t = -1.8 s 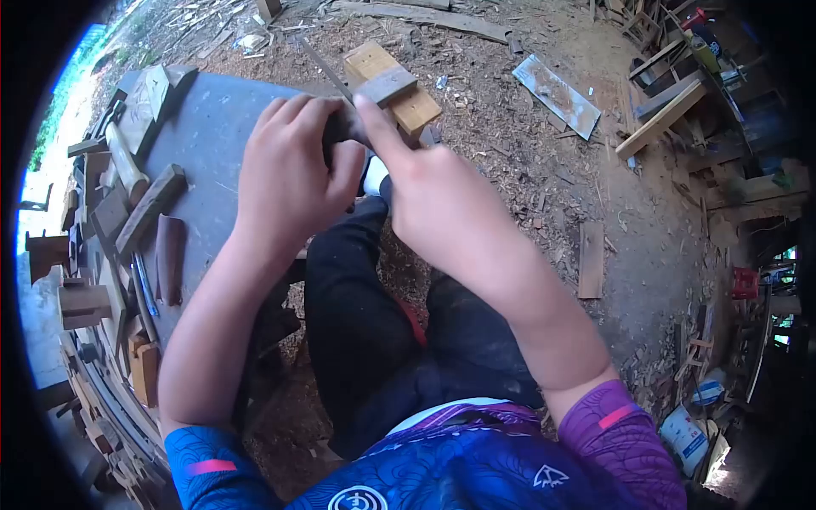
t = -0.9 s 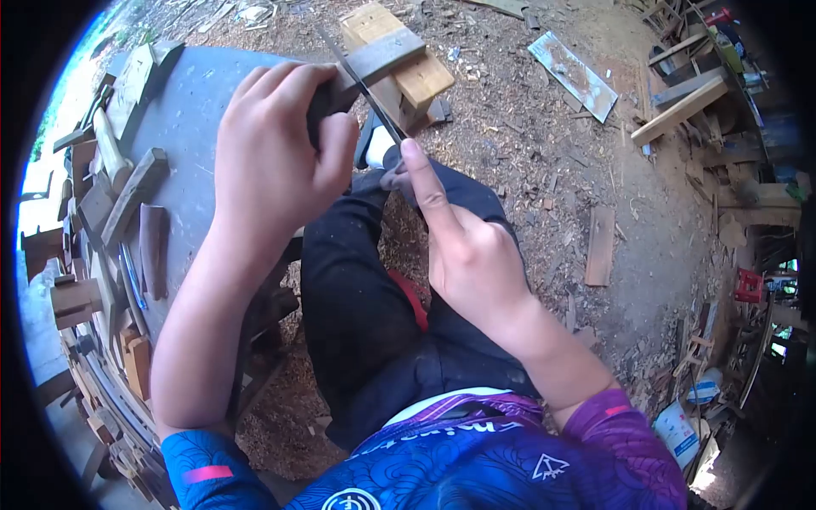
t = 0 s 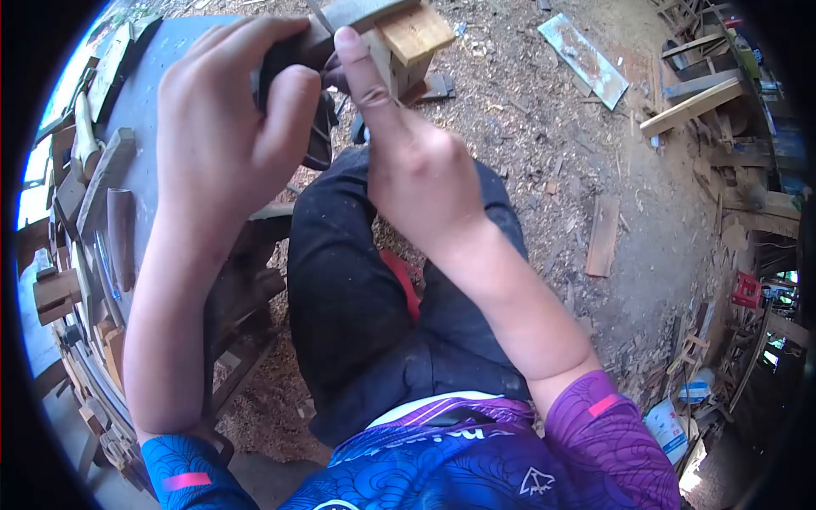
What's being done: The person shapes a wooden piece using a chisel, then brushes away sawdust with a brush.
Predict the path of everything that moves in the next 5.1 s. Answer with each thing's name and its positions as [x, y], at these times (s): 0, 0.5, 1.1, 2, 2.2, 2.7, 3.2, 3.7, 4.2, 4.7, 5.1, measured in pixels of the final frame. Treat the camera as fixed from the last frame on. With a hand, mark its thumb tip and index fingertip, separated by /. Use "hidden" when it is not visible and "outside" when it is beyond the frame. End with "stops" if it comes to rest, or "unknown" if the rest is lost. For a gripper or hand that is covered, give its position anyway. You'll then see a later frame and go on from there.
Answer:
metal file with cloth-wrapped handle: [331, 32] [367, 90] [317, 5] [320, 5] [394, 105] [392, 96] [358, 56] [317, 14] outside [365, 64] [337, 28]
dark curved wooden piece: [321, 31] [330, 27] [352, 2] [355, 8] [337, 15] [336, 13] [324, 9] [342, 4] outside outside [318, 20]
left hand: [295, 62]/[299, 25] [295, 65]/[294, 26] [302, 73]/[295, 48] [328, 86]/[305, 36] [314, 87]/[302, 32] [316, 87]/[304, 31] [323, 75]/[283, 62] [341, 75]/[302, 57] [338, 74]/[287, 8] [328, 95]/[285, 3] [304, 87]/[276, 30]
right hand: [396, 138]/[355, 48] [414, 189]/[390, 99] [381, 121]/[343, 13] [398, 140]/[357, 26] [442, 220]/[420, 102] [444, 217]/[424, 100] [421, 184]/[393, 71] [396, 138]/[357, 37] [405, 160]/[391, 63] [429, 181]/[388, 70] [416, 151]/[374, 36]

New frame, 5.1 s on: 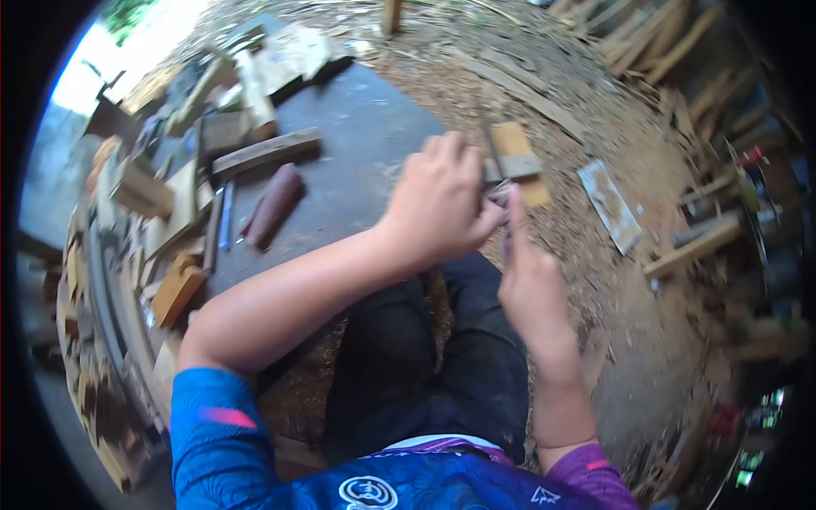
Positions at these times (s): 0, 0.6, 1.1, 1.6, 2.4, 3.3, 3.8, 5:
metal file with cloth-wrapped handle: [500, 175] [517, 221] [505, 200] [493, 166] [485, 165] [486, 148] [476, 141] hidden
dark curved wooden piece: [500, 170] [497, 170] [500, 172] [509, 168] [518, 174] [524, 177] [522, 175] hidden
left hand: [481, 202]/[473, 158] [483, 198]/[474, 159] [486, 199]/[475, 159] [479, 195]/[478, 157] [494, 199]/[492, 163] [505, 202]/[490, 172] [508, 200]/[489, 163] unknown
right hand: [513, 256]/[518, 191] [529, 297]/[534, 233] [513, 275]/[528, 214] [485, 243]/[515, 182] [463, 258]/[498, 193] [467, 236]/[496, 171] [458, 211]/[486, 157] unknown

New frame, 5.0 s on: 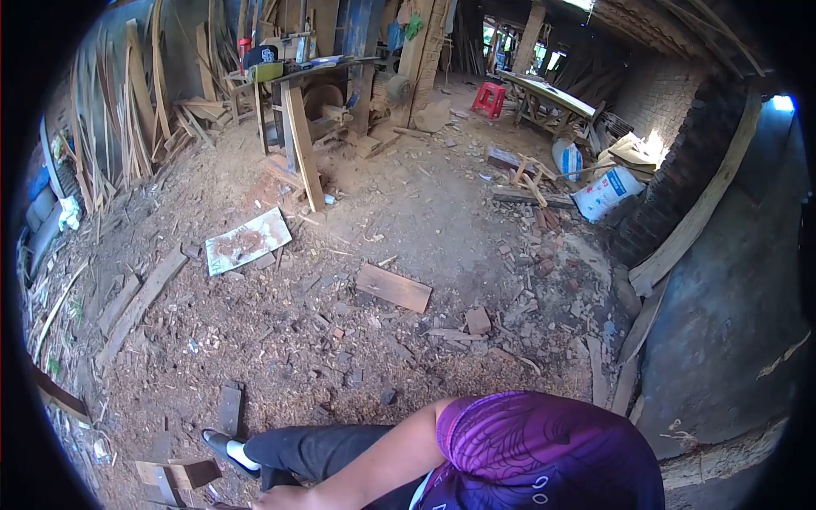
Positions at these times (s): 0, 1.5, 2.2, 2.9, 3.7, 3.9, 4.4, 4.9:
metal file with cloth-wrapped handle: hidden [191, 509] [179, 507] [176, 506] [174, 505] [166, 503] stops

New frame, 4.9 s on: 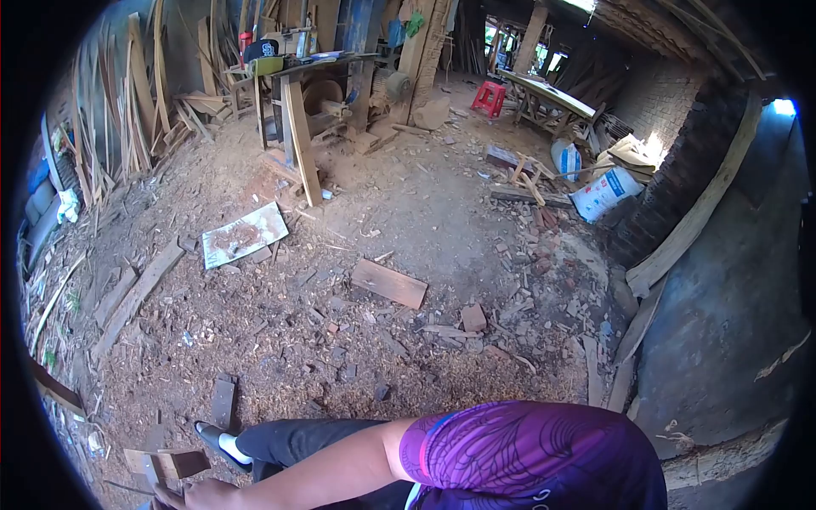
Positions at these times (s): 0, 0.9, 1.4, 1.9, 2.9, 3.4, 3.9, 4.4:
metal file with cloth-wrapped handle: [150, 493] [163, 496] [190, 499] [196, 499] [157, 493] [166, 493] [178, 495] [175, 497]
right hand: outside/[162, 485] outside/[167, 489] outside/[197, 486] [266, 504]/[207, 489] [215, 506]/[168, 485] [226, 503]/[175, 483] [241, 504]/[188, 488] [241, 506]/[184, 490]

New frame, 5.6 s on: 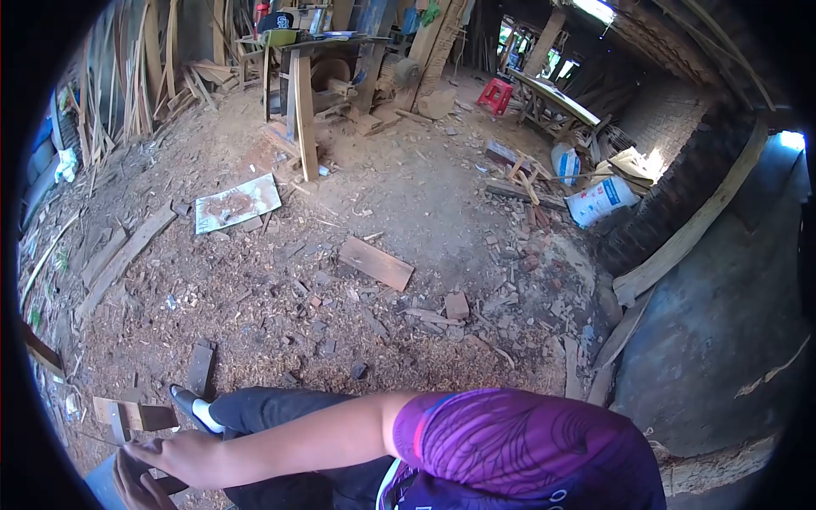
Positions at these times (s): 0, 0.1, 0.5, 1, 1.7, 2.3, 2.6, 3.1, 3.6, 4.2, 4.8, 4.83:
metal file with cloth-wrapped handle: [121, 445] [121, 446] [116, 445] [120, 448] [126, 448] [150, 448] [132, 446] [155, 449] [127, 445] [159, 454] [113, 448] [115, 450]
dark curved wooden piece: [122, 431] [122, 433] [121, 432] [122, 435] [119, 446] [119, 446] [122, 447] [121, 446] [120, 443] [120, 447] [117, 439] [116, 438]
right hand: [188, 465]/[134, 437] [192, 468]/[137, 440] [183, 465]/[129, 436] [183, 464]/[131, 442] [186, 455]/[134, 441] [202, 457]/[148, 443] [191, 455]/[138, 444] [201, 456]/[151, 446] [186, 455]/[134, 443] [212, 462]/[160, 451] [164, 449]/[123, 438] [163, 447]/[123, 439]

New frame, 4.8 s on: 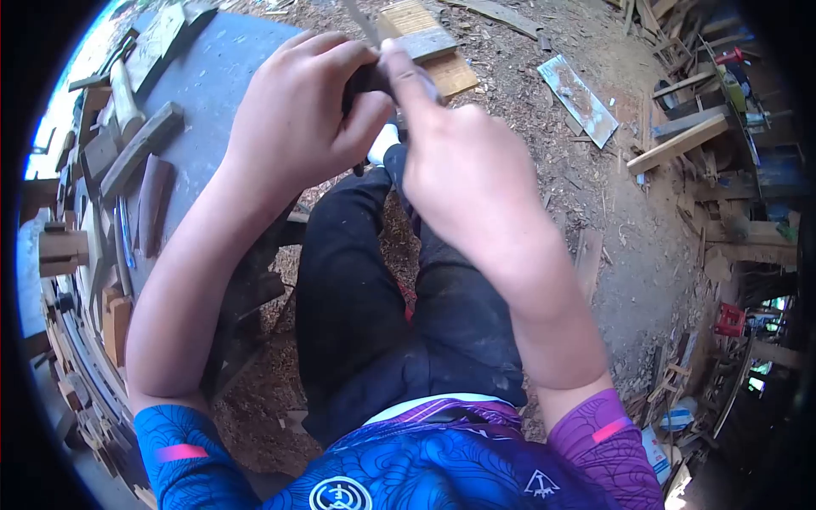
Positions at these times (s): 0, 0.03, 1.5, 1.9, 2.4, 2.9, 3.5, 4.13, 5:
metal file with cloth-wrapped handle: [377, 43] [377, 48] [388, 56] [384, 47] [382, 47] [405, 92] [388, 59] [419, 123] [515, 218]
dark curved wooden piece: [405, 51] [407, 49] [396, 52] [401, 43] [407, 49] [396, 50] [396, 49] [392, 55] [383, 59]
left hand: [363, 96]/[368, 56] [362, 96]/[366, 56] [375, 99]/[355, 91] [369, 99]/[357, 75] [370, 108]/[368, 68] [377, 107]/[369, 68] [374, 98]/[367, 59] [356, 89]/[358, 51] [347, 60]/[347, 43]
right hand: [440, 144]/[411, 62] [443, 142]/[411, 63] [444, 150]/[418, 76] [448, 164]/[420, 68] [430, 170]/[416, 65] [444, 207]/[430, 104] [443, 189]/[424, 88] [436, 209]/[431, 117] [519, 289]/[535, 241]

